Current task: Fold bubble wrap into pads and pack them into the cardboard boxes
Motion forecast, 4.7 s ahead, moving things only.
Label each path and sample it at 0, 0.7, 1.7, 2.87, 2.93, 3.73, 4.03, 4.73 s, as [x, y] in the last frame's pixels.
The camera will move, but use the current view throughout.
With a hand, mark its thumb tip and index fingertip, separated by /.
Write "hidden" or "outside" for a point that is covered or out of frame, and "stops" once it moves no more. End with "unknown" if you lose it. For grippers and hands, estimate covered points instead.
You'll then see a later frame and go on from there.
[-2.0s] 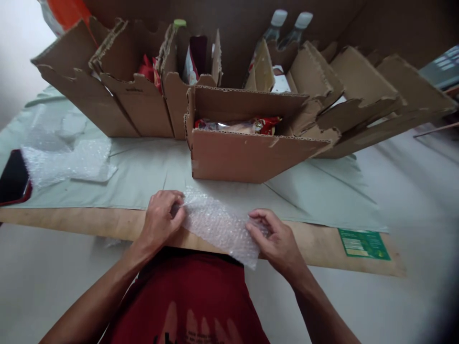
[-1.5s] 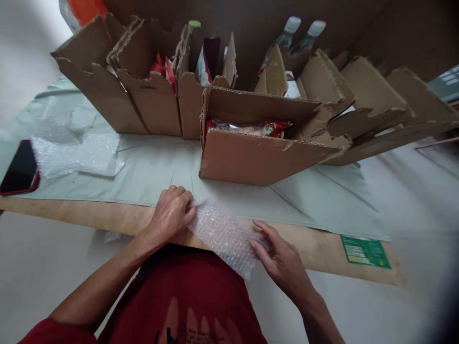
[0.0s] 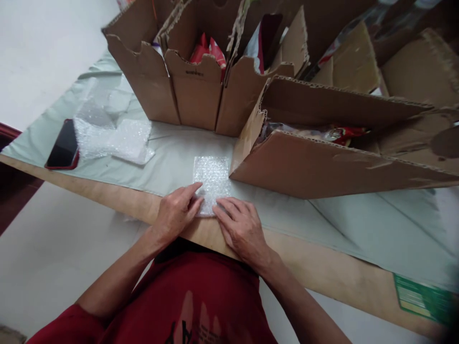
bubble wrap sheet: [212, 185] [209, 185] [202, 201] [334, 181] [343, 180] [354, 181] hidden hidden
cardboard box with rice cracker packet: [326, 143] [326, 143] [326, 143] [336, 156] [337, 156] [301, 167] [384, 134] [341, 192]
left hand: [198, 197]/[202, 185] [196, 199]/[201, 188] [202, 213]/[205, 205] [269, 170]/[296, 165] [271, 171]/[298, 166] [258, 198]/[245, 159] [301, 211]/[274, 133] [279, 194]/[268, 150]

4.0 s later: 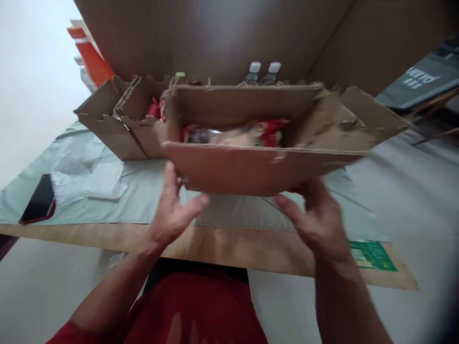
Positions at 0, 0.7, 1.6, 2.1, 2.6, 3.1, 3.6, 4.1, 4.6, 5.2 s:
cardboard box with rice cracker packet: [255, 145] [258, 184] [248, 170] [255, 176] [245, 166] [233, 134] [232, 126] [230, 125] [229, 115] [229, 115]
left hand: [210, 199]/[187, 157] [216, 194]/[203, 166] [235, 226]/[226, 192] [236, 229]/[226, 195] [223, 214]/[217, 184] [208, 175]/[206, 168] [219, 183]/[217, 164] [220, 188]/[218, 164] [222, 215]/[227, 192] [205, 217]/[212, 204]
right hand: [275, 199]/[284, 180] [276, 233]/[283, 215] [261, 202]/[263, 192] [266, 215]/[267, 211] [253, 208]/[255, 209] [246, 188]/[243, 187] [244, 189]/[241, 189] [244, 190]/[240, 190] [213, 163]/[208, 150] [193, 134]/[188, 117]

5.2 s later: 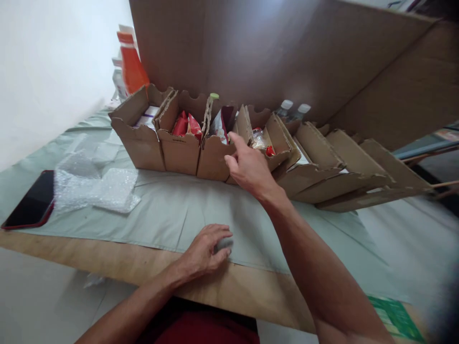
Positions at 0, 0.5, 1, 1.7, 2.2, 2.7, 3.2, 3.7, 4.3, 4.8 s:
cardboard box with white and maroon pouch: [221, 148] [247, 220] [272, 274] [282, 212] [285, 213] [287, 211] [300, 211] [291, 210] stops
white and maroon snack pouch: [222, 124] [231, 210] [251, 268] [277, 212] [261, 220] [280, 209] stops
bubble wrap sheet: [113, 189] [113, 189] [113, 189] [113, 189] [113, 189] [113, 189] [113, 189] [113, 189] [154, 212] [200, 295]
left hand: [226, 251]/[234, 236] [184, 214]/[172, 196] [203, 261]/[200, 231] [223, 232]/[216, 213] [228, 230]/[223, 208] [229, 232]/[220, 212] [230, 242]/[228, 217] [171, 218]/[169, 204] [132, 218]/[138, 212] [178, 280]/[186, 287]
right hand: [228, 159]/[225, 140] [272, 273]/[252, 263] unknown

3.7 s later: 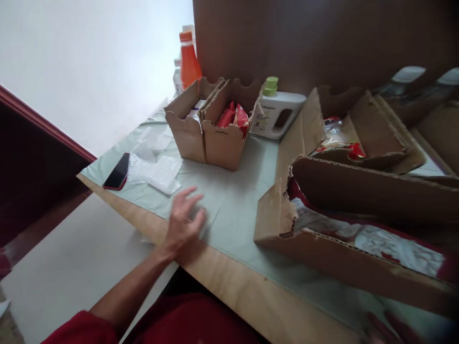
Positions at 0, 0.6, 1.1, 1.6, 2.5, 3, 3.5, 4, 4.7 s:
bubble wrap sheet: [162, 174] [189, 200] [218, 292] [240, 274] [247, 271] [237, 268] [228, 243] [228, 239] [222, 229]
left hand: [202, 209]/[203, 196] [169, 200]/[175, 196] [198, 268]/[205, 278] [201, 245]/[205, 242] [220, 247]/[223, 246] [203, 246]/[199, 246] [215, 206]/[223, 188] [204, 271]/[220, 263] [209, 259]/[212, 235]

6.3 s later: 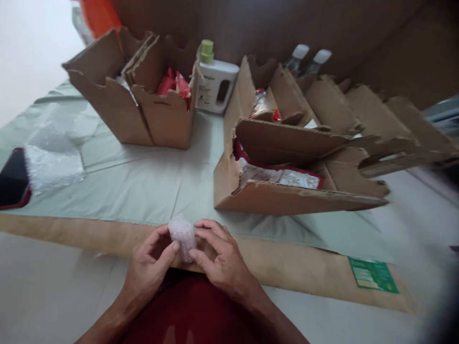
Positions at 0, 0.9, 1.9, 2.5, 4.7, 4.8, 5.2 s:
cardboard box with white and maroon pouch: [294, 175] [296, 181] [292, 180] [281, 180] [237, 178] [238, 176] [237, 172]
white and maroon snack pouch: [278, 176] [296, 184] [293, 182] [280, 177] [232, 170] [231, 168] [229, 167]
bubble wrap sheet: [182, 237] hidden [278, 169] [268, 165] hidden hidden hidden
left hand: [177, 240]/[178, 230] [288, 198]/[277, 187] [292, 194]/[284, 183] [254, 223]/[230, 175] [201, 191]/[187, 164] [202, 192]/[191, 165] [212, 227]/[197, 177]

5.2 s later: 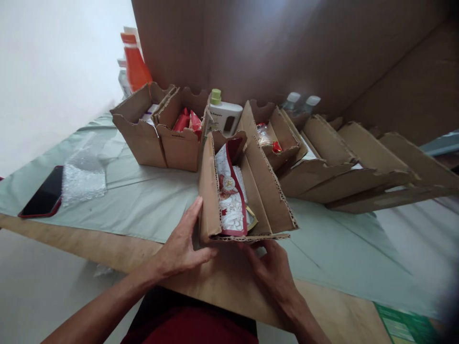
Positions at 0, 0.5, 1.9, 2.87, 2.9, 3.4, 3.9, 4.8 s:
cardboard box with white and maroon pouch: [239, 196] [229, 170] [222, 140] stops
white and maroon snack pouch: [230, 191] [224, 161] [221, 119] stops
cardboard box with red snack packets: [183, 132] [183, 132] [183, 132] [246, 255] [248, 256] [265, 186] [260, 192] [260, 192]
bubble wrap sheet: [84, 183] [84, 183] [84, 183] [84, 183] [84, 183] [84, 183] [85, 178] [187, 231]
left hand: [213, 249]/[202, 199] [209, 204]/[203, 184] [192, 254]/[202, 235] [171, 258]/[164, 220] [173, 259]/[168, 224] [205, 210]/[203, 184] [96, 191]/[97, 188] outside
right hand: [240, 239]/[246, 242] [243, 214]/[237, 208] [207, 166]/[202, 145] [313, 286]/[315, 250] [301, 290]/[303, 258] [273, 234]/[276, 222] unknown

